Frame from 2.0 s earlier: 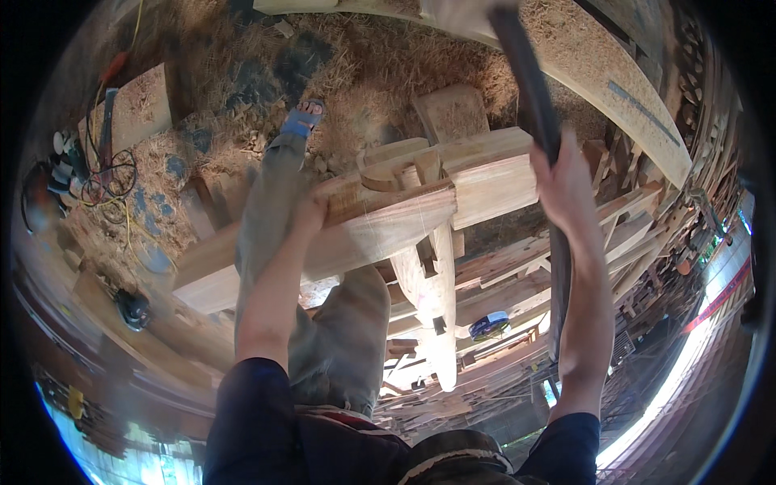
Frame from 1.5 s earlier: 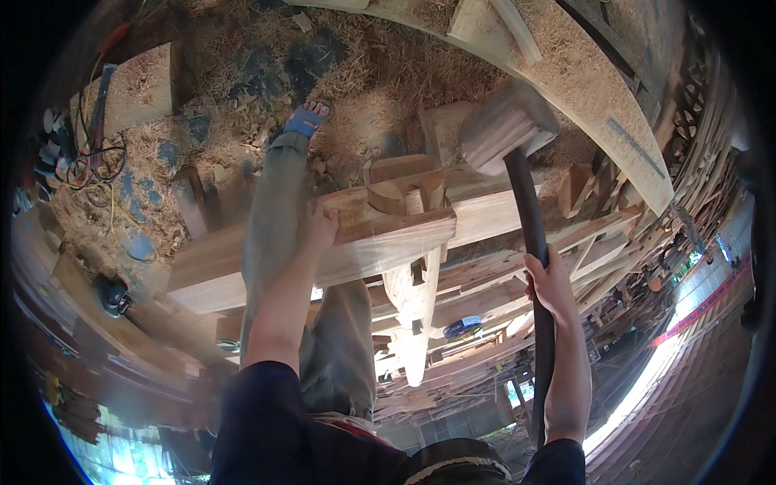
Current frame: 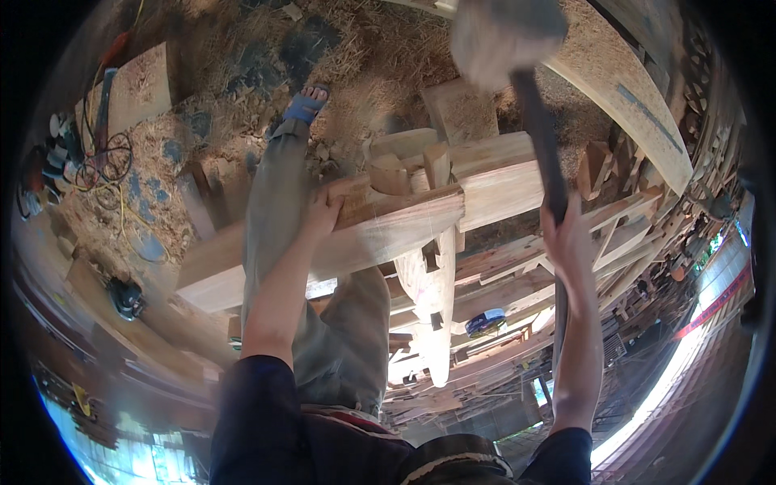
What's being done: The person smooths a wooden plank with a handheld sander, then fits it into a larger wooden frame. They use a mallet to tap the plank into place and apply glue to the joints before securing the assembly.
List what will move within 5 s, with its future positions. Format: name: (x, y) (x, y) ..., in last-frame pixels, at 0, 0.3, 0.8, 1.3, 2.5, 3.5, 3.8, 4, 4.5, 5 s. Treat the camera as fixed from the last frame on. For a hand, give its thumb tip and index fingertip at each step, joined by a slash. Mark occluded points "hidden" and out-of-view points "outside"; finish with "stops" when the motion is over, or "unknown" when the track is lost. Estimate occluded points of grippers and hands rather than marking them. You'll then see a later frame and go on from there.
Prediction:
large wooden mallet with dark handle: (536, 115) (524, 169) (620, 86) (517, 173) (515, 202) (305, 336) (274, 366) (263, 363) (281, 342) (279, 316)
left hand: (340, 197)/(324, 188) (348, 205)/(330, 194) (344, 204)/(328, 192) (348, 208)/(330, 197) (346, 227)/(332, 214) (205, 11)/(178, 24) outside (470, 67)/(451, 49) outside (593, 21)/outside
right hand: (545, 209)/(561, 202) (537, 251)/(546, 252) (602, 151)/(605, 151) (531, 265)/(540, 262) (525, 309)/(537, 300) (235, 361)/(234, 358) (230, 373)/(210, 363) (237, 369)/(200, 358) (252, 347)/(232, 334) (280, 303)/(274, 295)

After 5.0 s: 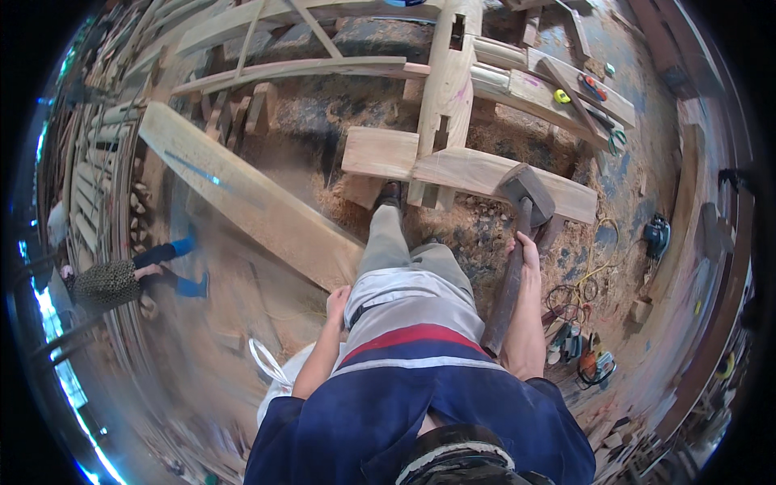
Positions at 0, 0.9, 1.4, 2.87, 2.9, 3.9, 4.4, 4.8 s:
large wooden mallet with dark handle: (524, 224) (485, 206) (450, 324) (455, 232) (456, 217) (455, 238) (460, 297) (455, 313)
left hand: (348, 286)/(349, 289) (442, 254)/(435, 257) (428, 352)/(422, 352) (425, 242)/(420, 241) (426, 241)/(422, 241) (423, 247)/(418, 249) (428, 337)/(424, 338) (443, 300)/(438, 305)
right hand: (517, 230)/(513, 238) (466, 209)/(459, 210) (443, 326)/(439, 322) (449, 240)/(440, 241) (449, 234)/(440, 236) (448, 248)/(441, 249) (457, 303)/(447, 302) (452, 319)/(444, 321)

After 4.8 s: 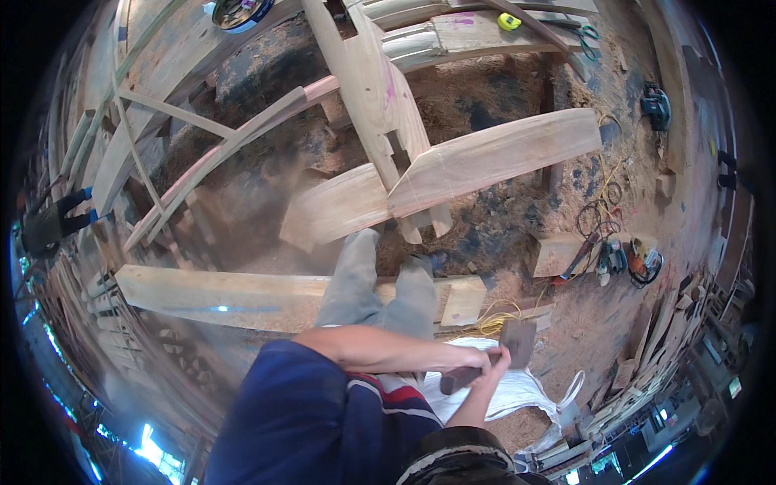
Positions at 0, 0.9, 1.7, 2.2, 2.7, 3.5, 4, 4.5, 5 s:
large wooden mallet with dark handle: (504, 352) (465, 263) (406, 355) (387, 358) (379, 347) (365, 327) (393, 374) (374, 331) (394, 362)
left hand: (490, 369)/(488, 371) (481, 399)/(467, 382) (397, 419)/(393, 421) (358, 382)/(353, 385) (366, 405)/(362, 407) (359, 386)/(355, 391) (365, 384)/(361, 386) (362, 393)/(359, 393) (365, 375)/(360, 378)
right hand: (503, 342)/(497, 347) (483, 296)/(468, 295) (402, 355)/(395, 360) (379, 343)/(371, 346) (375, 344)/(367, 348) (358, 314)/(351, 322) (389, 353)/(383, 353) (372, 329)/(364, 335) (390, 344)/(382, 345)

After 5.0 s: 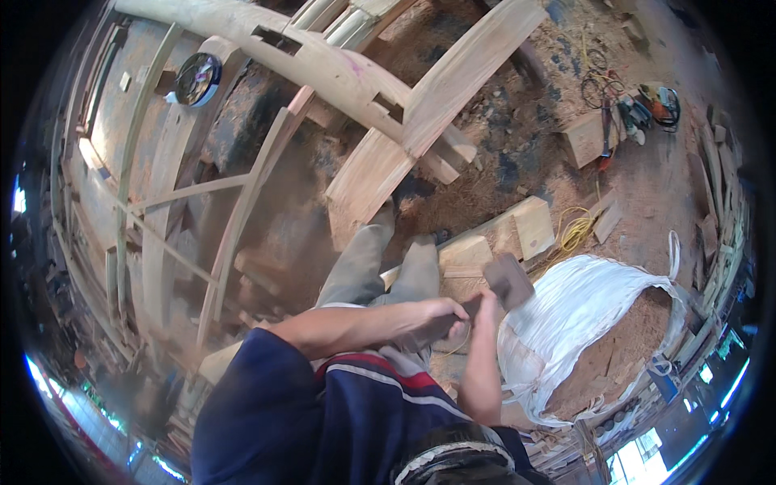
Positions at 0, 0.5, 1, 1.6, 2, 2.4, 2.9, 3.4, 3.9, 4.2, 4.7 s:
large wooden mallet with dark handle: (492, 295) (468, 280) (434, 248) (499, 303) (429, 243) (473, 294) (429, 244) (494, 292) (427, 236) (462, 264) (527, 278)
left hand: (469, 315)/(464, 320) (478, 352)/(474, 357) (442, 296)/(441, 305) (487, 345)/(483, 350) (437, 300)/(435, 305) (479, 353)/(475, 358) (416, 299)/(416, 305) (475, 353)/(469, 360) (417, 288)/(420, 295) (460, 335)/(457, 343) (512, 298)/(507, 303)
right hand: (482, 286)/(475, 291) (468, 288)/(463, 299) (439, 256)/(432, 269) (494, 297)/(489, 305) (438, 255)/(430, 264) (469, 297)/(464, 303) (417, 251)/(411, 259) (476, 292)/(466, 303) (402, 237)/(393, 249) (443, 265)/(437, 275) (528, 262)/(521, 270)

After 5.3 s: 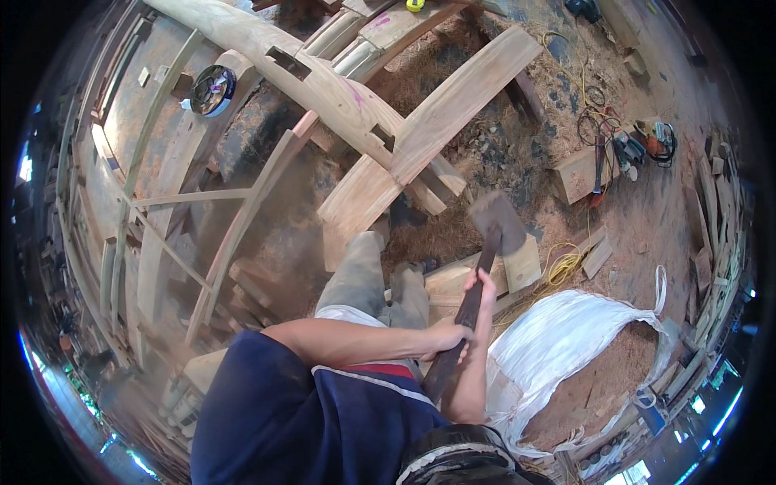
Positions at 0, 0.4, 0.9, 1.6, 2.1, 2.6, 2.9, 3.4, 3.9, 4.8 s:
large wooden mallet with dark handle: (486, 258) (473, 341) (416, 260) (420, 258) (501, 300) (515, 301) (514, 255) (494, 225) (444, 260) (444, 260)
left hand: (477, 338)/(474, 339) (470, 354)/(467, 360) (438, 327)/(436, 333) (439, 316)/(437, 323) (287, 282)/(281, 279) (306, 298)/(302, 295) (308, 299)/(302, 297) (302, 289)/(300, 291) (338, 280)/(335, 279) (278, 239)/(273, 235)
right hand: (481, 269)/(475, 277) (473, 330)/(467, 336) (421, 278)/(417, 283) (424, 276)/(418, 280) (496, 302)/(489, 308) (513, 300)/(509, 308) (504, 274)/(499, 279) (463, 309)/(471, 311) (420, 267)/(426, 260) (374, 187)/(401, 197)

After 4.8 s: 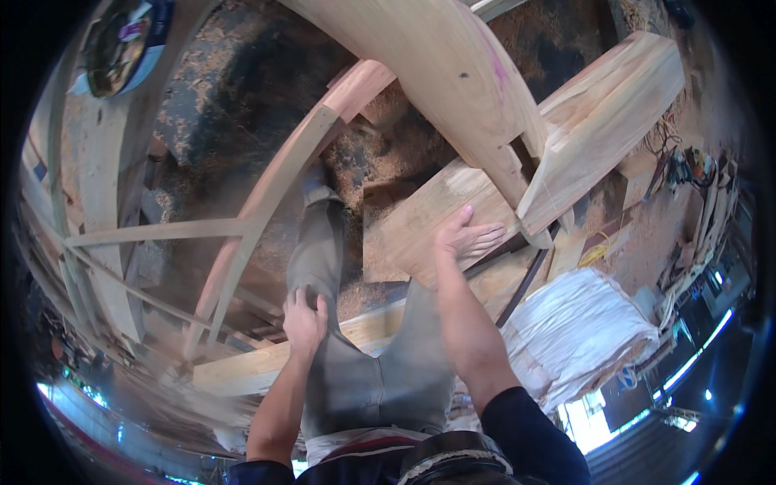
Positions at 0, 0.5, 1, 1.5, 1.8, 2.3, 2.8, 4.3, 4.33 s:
left hand: (319, 297)/(304, 284) (320, 305)/(308, 294) (326, 306)/(313, 298) (328, 304)/(313, 295) (406, 145)/(372, 135) (425, 41)/(367, 66) (420, 48)/(368, 64) (441, 38)/(381, 55) (440, 36)/(379, 55)
right hand: (467, 205)/(503, 226) (473, 212)/(506, 222) (468, 213)/(503, 220) (462, 211)/(496, 221) (543, 186)/(564, 179) (593, 115)/(616, 116) (591, 117)/(615, 119) (570, 175)/(602, 166) (572, 176)/(603, 167)

